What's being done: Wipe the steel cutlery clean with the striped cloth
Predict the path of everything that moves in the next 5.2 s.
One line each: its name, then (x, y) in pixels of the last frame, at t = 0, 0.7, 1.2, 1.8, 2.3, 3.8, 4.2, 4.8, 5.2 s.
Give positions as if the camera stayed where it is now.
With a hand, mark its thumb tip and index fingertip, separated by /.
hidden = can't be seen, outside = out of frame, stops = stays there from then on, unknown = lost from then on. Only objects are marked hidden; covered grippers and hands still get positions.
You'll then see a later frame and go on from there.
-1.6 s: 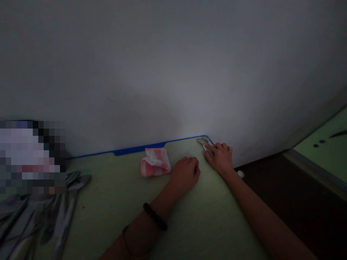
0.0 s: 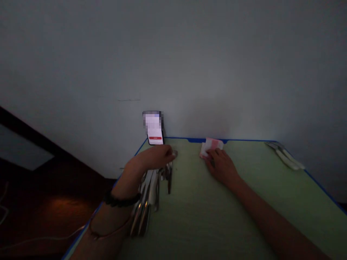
pink and white striped cloth: (211, 148) (212, 149) (217, 146) (219, 146) (217, 151) (229, 151) (223, 156) (219, 165) (219, 152)
white-handled fork: (153, 182) (151, 181) (194, 174) (211, 169) (210, 161) (213, 163) (214, 164) (215, 171) (216, 167)
left hand: (176, 157)/(172, 159) (158, 171)/(154, 173) (202, 164)/(196, 167) (208, 175)/(210, 177) (212, 170)/(211, 164) (214, 180)/(217, 180) (214, 181)/(219, 181) (217, 187)/(223, 194) (214, 184)/(220, 190)
right hand: (208, 160)/(207, 154) (209, 160)/(207, 154) (214, 154)/(218, 155) (232, 147)/(230, 146) (232, 147)/(231, 142) (242, 141)/(233, 140) (231, 153)/(225, 149) (220, 162)/(217, 159) (232, 143)/(220, 143)

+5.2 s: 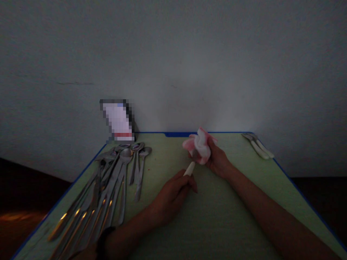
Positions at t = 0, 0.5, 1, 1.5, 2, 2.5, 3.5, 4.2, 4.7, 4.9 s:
pink and white striped cloth: (199, 147) (196, 141) (189, 143) (194, 147) (189, 158) (190, 152) (188, 156) (199, 145) (195, 147) (194, 148)
white-handled fork: (191, 168) (190, 166) (185, 162) (189, 167) (185, 174) (188, 171) (189, 171) (197, 162) (197, 166) (198, 166)
left hand: (189, 186)/(195, 192) (189, 185)/(195, 191) (186, 182)/(192, 186) (188, 189)/(195, 194) (189, 189)/(195, 194) (190, 191)/(196, 196) (191, 191)/(196, 198) (194, 183)/(194, 188) (193, 182)/(198, 190) (194, 184)/(196, 198)
right hand: (209, 139)/(197, 138) (205, 148)/(201, 146) (198, 151)/(193, 144) (203, 145)/(197, 144) (197, 157)/(192, 149) (198, 146)/(195, 154) (194, 155)/(192, 161) (203, 143)/(201, 145) (198, 145)/(197, 147) (198, 145)/(196, 147)

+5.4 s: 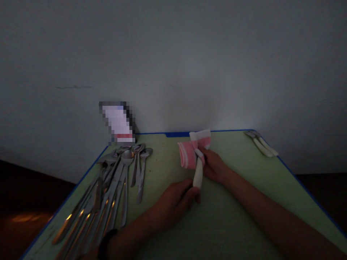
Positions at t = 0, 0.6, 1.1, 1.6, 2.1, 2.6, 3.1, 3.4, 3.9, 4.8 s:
white-handled fork: (199, 168) (198, 167) (198, 168) (193, 166) (195, 169) (195, 170) (196, 164) (194, 160) (195, 166) (196, 166)
left hand: (198, 189)/(198, 201) (196, 187)/(199, 199) (199, 189)/(200, 201) (191, 182)/(196, 187) (195, 188)/(198, 182) (196, 189)/(198, 182) (194, 186)/(196, 172) (193, 182)/(192, 162) (196, 189)/(200, 182) (198, 190)/(202, 182)
right hand: (197, 145)/(195, 148) (197, 145)/(195, 148) (196, 146)/(194, 149) (196, 146)/(194, 150) (194, 147)/(193, 151) (194, 148)/(193, 151) (204, 139)/(197, 143) (206, 139)/(198, 141) (197, 147)/(193, 148) (198, 146)/(192, 148)

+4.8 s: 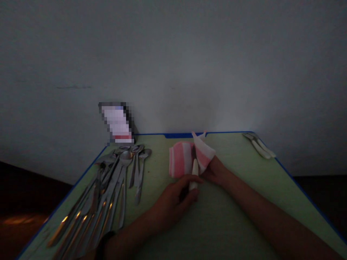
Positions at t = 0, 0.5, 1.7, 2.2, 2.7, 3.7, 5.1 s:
pink and white striped cloth: (191, 156) (187, 160) (191, 155) (187, 157) (188, 164) (183, 161) (193, 149)
white-handled fork: (195, 168) (195, 172) (192, 167) (193, 169) (195, 177) (188, 175) (197, 164)
left hand: (197, 191)/(200, 184) (198, 194)/(201, 188) (192, 190)/(198, 181) (194, 190)/(200, 183) (200, 204)/(207, 200) (195, 192)/(199, 188) (190, 181)/(195, 192)
right hand: (197, 147)/(191, 150) (193, 153)/(188, 154) (198, 144)/(193, 145) (194, 152)/(188, 151) (192, 159)/(189, 155) (192, 153)/(189, 161) (200, 145)/(196, 146)

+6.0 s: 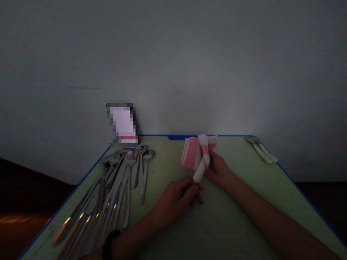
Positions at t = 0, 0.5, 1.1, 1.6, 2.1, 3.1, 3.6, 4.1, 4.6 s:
right hand: (204, 147)/(199, 147) (205, 146)/(200, 148) (204, 146)/(200, 148) (204, 147)/(200, 149) (201, 150)/(200, 155) stops

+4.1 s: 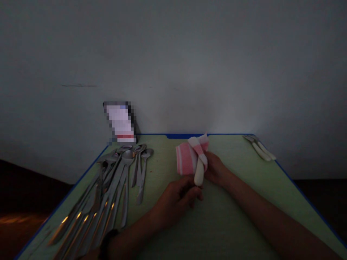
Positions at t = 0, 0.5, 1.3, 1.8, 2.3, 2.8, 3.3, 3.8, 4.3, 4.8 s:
white-handled fork: (200, 169) (199, 170) (197, 173) (193, 162) (190, 165) (197, 175) (198, 177) (199, 170) (200, 168) (201, 168)
left hand: (198, 189)/(202, 191) (200, 189)/(201, 191) (200, 187)/(201, 196) (194, 180)/(196, 191) (195, 184)/(192, 201) (200, 191)/(198, 200) (201, 193)/(198, 204) (201, 192)/(199, 203) (199, 189)/(201, 198) (198, 187)/(204, 196)
right hand: (200, 150)/(199, 155) (199, 149)/(197, 154) (197, 149)/(194, 154) (200, 149)/(195, 146) (201, 149)/(194, 148) (198, 151)/(195, 153) (197, 156)/(194, 154) (203, 144)/(201, 150) (201, 148)/(199, 151) (200, 149)/(200, 153)

